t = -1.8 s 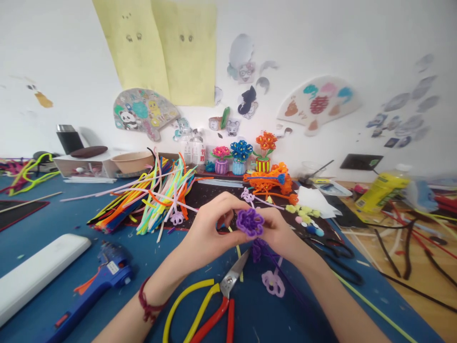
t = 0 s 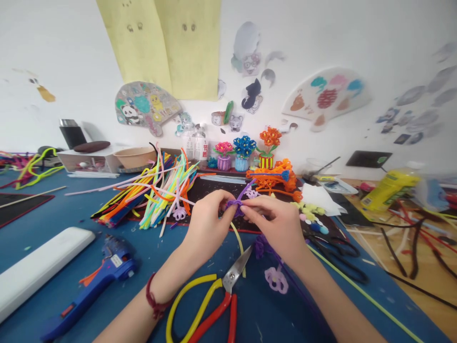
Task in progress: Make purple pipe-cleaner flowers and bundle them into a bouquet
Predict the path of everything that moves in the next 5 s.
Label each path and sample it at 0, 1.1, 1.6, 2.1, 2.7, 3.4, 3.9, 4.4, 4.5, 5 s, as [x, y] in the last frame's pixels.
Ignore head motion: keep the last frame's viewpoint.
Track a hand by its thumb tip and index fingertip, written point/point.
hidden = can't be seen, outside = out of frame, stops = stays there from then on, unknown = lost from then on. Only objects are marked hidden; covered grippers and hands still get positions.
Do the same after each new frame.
left hand: [234, 205]/[237, 207] [240, 207]/[239, 209] [245, 203]/[241, 208] [239, 206]/[237, 211] [240, 210]/[241, 212] [241, 203]/[238, 207] [237, 204]/[235, 209] [235, 208]/[235, 209] stops
right hand: [244, 208]/[240, 207] [243, 209]/[240, 204] [241, 211]/[236, 216] [242, 212]/[244, 212] [243, 213]/[247, 216] [247, 207]/[242, 206] [244, 209]/[245, 215] stops

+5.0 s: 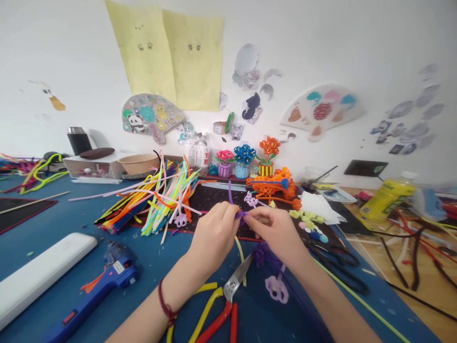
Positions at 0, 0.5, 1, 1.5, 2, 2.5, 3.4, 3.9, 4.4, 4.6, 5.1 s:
dark purple pipe-cleaner flower: [240, 216] [239, 217] [241, 215] [241, 218] [245, 219] [251, 220] [252, 219] [253, 219] [252, 223] [252, 220] [256, 217]
left hand: [238, 217]/[239, 217] [235, 212]/[236, 214] [246, 212]/[242, 215] [241, 214]/[239, 212] [238, 205]/[240, 207] [248, 215]/[245, 215] [247, 210]/[243, 217] [253, 217]/[240, 232] [253, 222]/[237, 235] [249, 214]/[237, 232] [250, 218]/[245, 223]
right hand: [244, 216]/[245, 223] [248, 213]/[245, 220] [243, 218]/[243, 230] [243, 219]/[242, 228] [243, 222]/[240, 227] [244, 225]/[245, 232] [247, 223]/[245, 230] [249, 219]/[254, 235] [249, 222]/[256, 238] [249, 221]/[248, 232] [249, 222]/[247, 226]

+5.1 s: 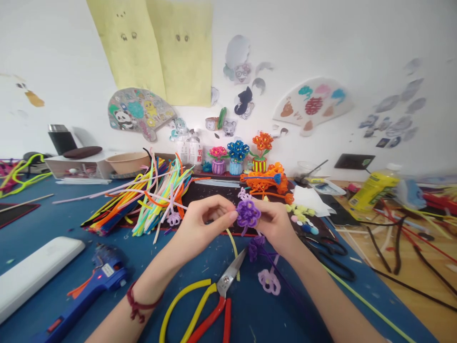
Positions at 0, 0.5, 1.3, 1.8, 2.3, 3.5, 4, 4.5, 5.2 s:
dark purple pipe-cleaner flower: [247, 213] [248, 214] [247, 214] [244, 206] [234, 207] [236, 209] [231, 206] [232, 209] [241, 210]
left hand: [241, 215]/[236, 220] [241, 218]/[237, 215] [250, 234]/[245, 206] [241, 209]/[234, 209] [236, 208]/[229, 209] [232, 210]/[233, 210] [231, 206]/[229, 205] [234, 204]/[232, 211] [246, 226]/[242, 199]
right hand: [240, 218]/[238, 223] [240, 222]/[239, 224] [242, 217]/[242, 226] [242, 211]/[233, 217] [244, 204]/[242, 204] [241, 210]/[243, 220] [233, 212]/[234, 216] [236, 214]/[235, 209] [244, 212]/[239, 219]

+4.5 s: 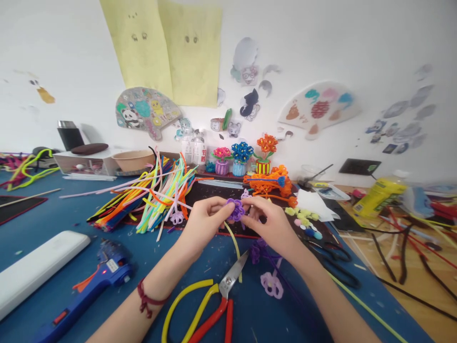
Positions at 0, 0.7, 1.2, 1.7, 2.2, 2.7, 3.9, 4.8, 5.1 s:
dark purple pipe-cleaner flower: [236, 210] [246, 210] [252, 203] [242, 197] [246, 199] [238, 205] [233, 206] [248, 209] [248, 210]
left hand: [240, 204]/[237, 211] [251, 227]/[248, 200] [247, 210]/[243, 220] [239, 204]/[235, 211] [241, 209]/[236, 215] [233, 207]/[234, 203] [232, 206]/[233, 206] [245, 207]/[247, 210] [247, 212]/[245, 212]
right hand: [241, 214]/[239, 210] [249, 213]/[244, 220] [258, 206]/[252, 214] [243, 214]/[245, 214] [247, 208]/[247, 219] [244, 213]/[246, 221] [240, 214]/[241, 211] [248, 212]/[246, 221] [247, 214]/[247, 225]

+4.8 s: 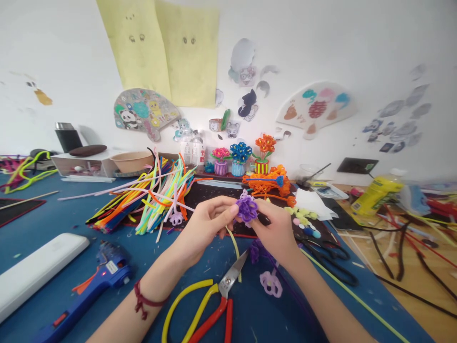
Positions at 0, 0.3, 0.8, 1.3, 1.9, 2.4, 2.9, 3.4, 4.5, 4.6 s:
dark purple pipe-cleaner flower: [246, 209] [247, 210] [245, 212] [247, 213] [240, 218] [238, 208] [250, 201] [237, 190] [240, 181] [239, 183]
left hand: [243, 207]/[245, 210] [245, 212]/[244, 212] [237, 202]/[239, 207] [242, 210]/[241, 215] [245, 214]/[242, 214] [240, 206]/[239, 207] [218, 234]/[218, 230] [217, 198]/[213, 207] [209, 196]/[210, 215] [209, 196]/[210, 215]
right hand: [246, 212]/[245, 221] [246, 214]/[246, 225] [245, 211]/[240, 217] [244, 213]/[241, 212] [242, 210]/[239, 208] [252, 199]/[246, 206] [267, 190]/[265, 193] [247, 170]/[248, 173] [259, 153]/[258, 162] [258, 153]/[257, 161]

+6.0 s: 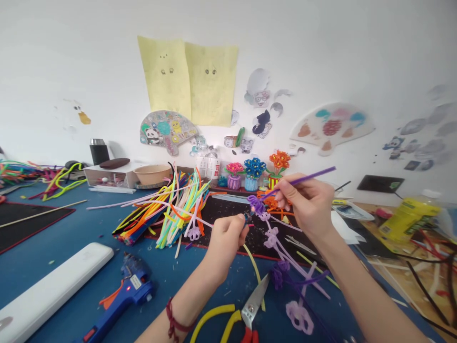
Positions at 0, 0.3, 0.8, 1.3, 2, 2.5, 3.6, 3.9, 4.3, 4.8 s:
dark purple pipe-cleaner flower: [257, 206] [257, 203] [259, 208] [284, 196] [259, 200] [233, 201] [244, 203] [245, 205] stops
small blue lighter: [245, 219] [247, 222] [246, 223] [244, 236] [240, 255] [240, 255] [240, 255] hidden hidden hidden
left hand: [245, 216]/[242, 240] [246, 219]/[240, 242] [245, 221]/[237, 243] [227, 204]/[229, 223] [252, 219]/[245, 193] [235, 209]/[237, 208] [245, 215]/[246, 226] [246, 217]/[247, 226] stops
right hand: [280, 183]/[278, 188] [284, 180]/[282, 186] [284, 181]/[282, 187] [305, 167]/[304, 177] [262, 191]/[272, 191] [246, 199]/[246, 199] [259, 196]/[262, 201] [255, 208]/[252, 199] [253, 210]/[252, 208] [256, 207]/[253, 208]

